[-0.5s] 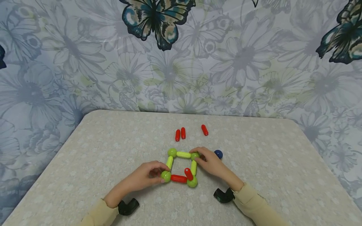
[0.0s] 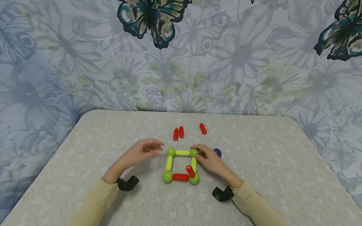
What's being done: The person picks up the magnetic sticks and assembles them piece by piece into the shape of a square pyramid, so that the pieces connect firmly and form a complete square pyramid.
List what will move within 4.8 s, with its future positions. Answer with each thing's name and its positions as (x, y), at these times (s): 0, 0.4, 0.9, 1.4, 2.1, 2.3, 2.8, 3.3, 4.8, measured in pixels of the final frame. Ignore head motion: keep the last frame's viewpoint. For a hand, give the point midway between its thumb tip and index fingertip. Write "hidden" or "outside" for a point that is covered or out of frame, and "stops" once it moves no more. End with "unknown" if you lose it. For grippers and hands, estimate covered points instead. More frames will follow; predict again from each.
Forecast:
red magnetic stick: (191, 171) (191, 171) (191, 171) (191, 171) (191, 171) (191, 171) (191, 171) (191, 171) (197, 164)
red magnetic stick: (176, 134) (176, 134) (176, 133) (169, 131) (164, 161) (166, 165) (165, 166) (165, 166) (174, 177)
left hand: (159, 148) (169, 128) (173, 132) (167, 130) (163, 159) (164, 163) stops
right hand: (187, 152) (187, 152) (187, 151) (187, 152) (187, 151) (187, 151) (187, 151) (187, 151) (191, 167)

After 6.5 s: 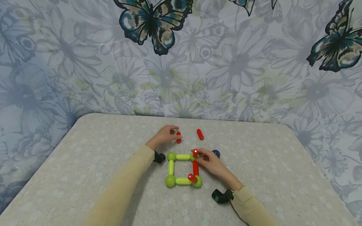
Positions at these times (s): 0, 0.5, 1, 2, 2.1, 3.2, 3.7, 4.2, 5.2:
red magnetic stick: (195, 153) (195, 153) (195, 153) (195, 153) (195, 153) (195, 153) (196, 152) (185, 148) (177, 148)
red magnetic stick: (192, 178) (192, 178) (192, 178) (192, 178) (192, 178) (192, 178) (193, 177) (199, 167) (200, 153)
red magnetic stick: (179, 137) (177, 136) (164, 140) (170, 170) (169, 170) (170, 170) (171, 169) (177, 176) (194, 172)
left hand: (175, 133) (175, 136) (163, 139) (169, 168) (168, 168) (163, 157) (167, 153) (163, 165) (167, 175)
right hand: (189, 155) (189, 155) (189, 155) (190, 155) (189, 155) (192, 153) (192, 179) (192, 167) (191, 153)

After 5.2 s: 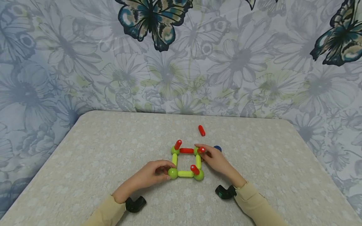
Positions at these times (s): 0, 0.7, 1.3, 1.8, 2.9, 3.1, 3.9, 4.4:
red magnetic stick: (202, 131) (202, 131) (201, 131) (202, 129) (193, 135) (177, 151) (172, 165) (172, 166)
left hand: (169, 173) (165, 145) (169, 149) stops
right hand: (193, 150) (210, 120) (196, 129) (197, 129) (187, 132) (170, 148) (164, 163) (168, 161)

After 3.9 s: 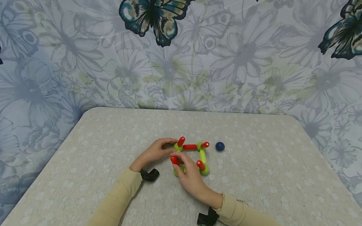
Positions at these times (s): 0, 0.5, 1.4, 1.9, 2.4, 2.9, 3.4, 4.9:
square frame of magnetic sticks and green balls: (191, 159) (191, 159) (187, 165) (183, 176) stops
red magnetic stick: (181, 141) (181, 141) (176, 148) (174, 151) (174, 151) (174, 151) (174, 151) (177, 162)
red magnetic stick: (205, 145) (205, 145) (200, 149) (199, 156) (199, 156) (199, 156) (199, 156) (190, 163)
red magnetic stick: (201, 165) (201, 165) (199, 169) (191, 171) (190, 171) (190, 171) (190, 181) (190, 181)
red magnetic stick: (175, 162) (175, 163) (179, 168) (176, 172) (177, 172) (177, 171) (175, 176) (175, 176)
left hand: (172, 146) (172, 146) (177, 168) (174, 171) (176, 172) (176, 171) (164, 152) (174, 163)
right hand: (167, 160) (171, 158) (194, 171) (185, 172) (184, 171) (183, 171) (201, 161) (185, 164)

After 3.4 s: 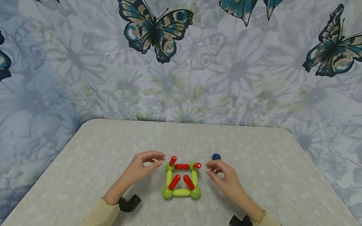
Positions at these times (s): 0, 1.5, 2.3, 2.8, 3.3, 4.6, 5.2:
red magnetic stick: (173, 161) (175, 171) (175, 173) stops
red magnetic stick: (197, 166) (187, 172) (188, 172) (190, 172) stops
dark blue magnetic ball: (216, 158) (216, 158) (216, 158) (216, 158) (212, 156) (182, 176) (182, 177)
left hand: (162, 161) (172, 173) (171, 173) (171, 185) (173, 186) (173, 187) (171, 175)
right hand: (199, 170) (182, 173) (183, 171) (211, 155) (205, 156) (175, 176) (183, 180)

